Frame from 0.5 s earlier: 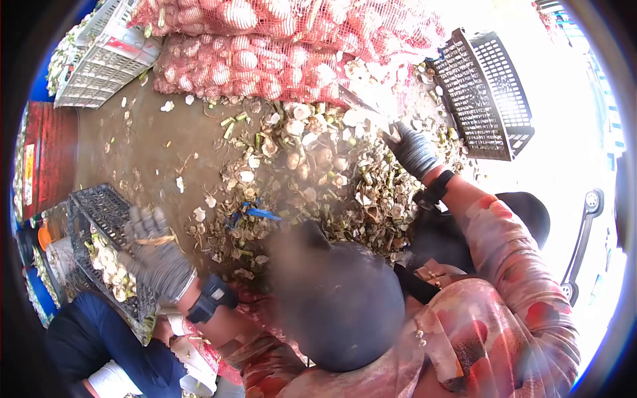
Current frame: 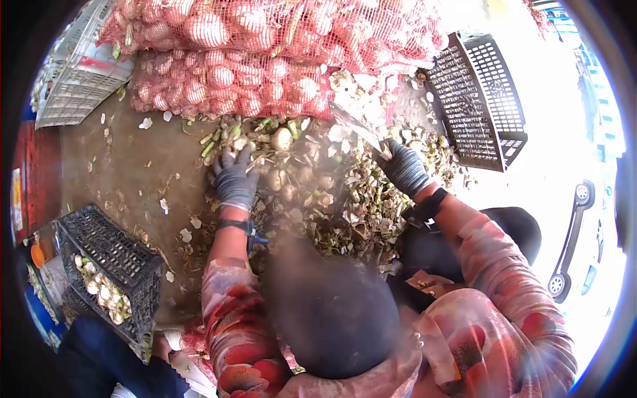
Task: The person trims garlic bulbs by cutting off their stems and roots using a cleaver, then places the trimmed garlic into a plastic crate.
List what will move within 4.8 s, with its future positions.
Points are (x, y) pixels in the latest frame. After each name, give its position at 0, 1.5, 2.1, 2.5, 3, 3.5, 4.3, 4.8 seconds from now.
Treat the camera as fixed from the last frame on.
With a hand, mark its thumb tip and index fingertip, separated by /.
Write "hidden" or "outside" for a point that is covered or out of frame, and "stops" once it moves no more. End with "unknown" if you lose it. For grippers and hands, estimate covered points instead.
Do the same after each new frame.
steel cleaver: (356, 127) (258, 232) (267, 241) (275, 157) (255, 181) (283, 197) (281, 190) (271, 225)
garlic bulb: (240, 145) (249, 202) (261, 213) (268, 215) (278, 217) hidden hidden hidden
garlic bulb: hidden hidden (235, 201) (235, 201) (235, 201) (237, 197) (240, 191) (265, 208)
left hand: (255, 171)/(248, 145) (260, 225)/(240, 201) (272, 243)/(262, 221) (288, 224)/(260, 193) (258, 200)/(277, 185) (245, 221)/(241, 212) (256, 193)/(244, 183) (281, 229)/(269, 203)
right hand: (374, 154)/(385, 150) (310, 213)/(297, 208) (317, 226)/(303, 216) (294, 210)/(298, 198) (280, 226)/(277, 198) (325, 216)/(328, 209) (314, 204)/(322, 191) (315, 224)/(311, 214)

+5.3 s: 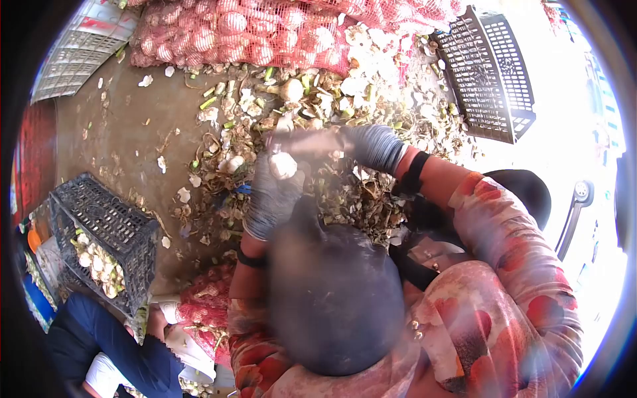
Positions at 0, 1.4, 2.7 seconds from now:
steel cleaver: (307, 142) (290, 129) (319, 115)
garlic bulb: (234, 163) (222, 169) (267, 186)
left hand: (302, 170)/(293, 152) (231, 163)/(217, 166) (284, 188)/(267, 164)
right hand: (349, 153)/(343, 141) (328, 150)/(338, 140) (345, 138)/(346, 129)

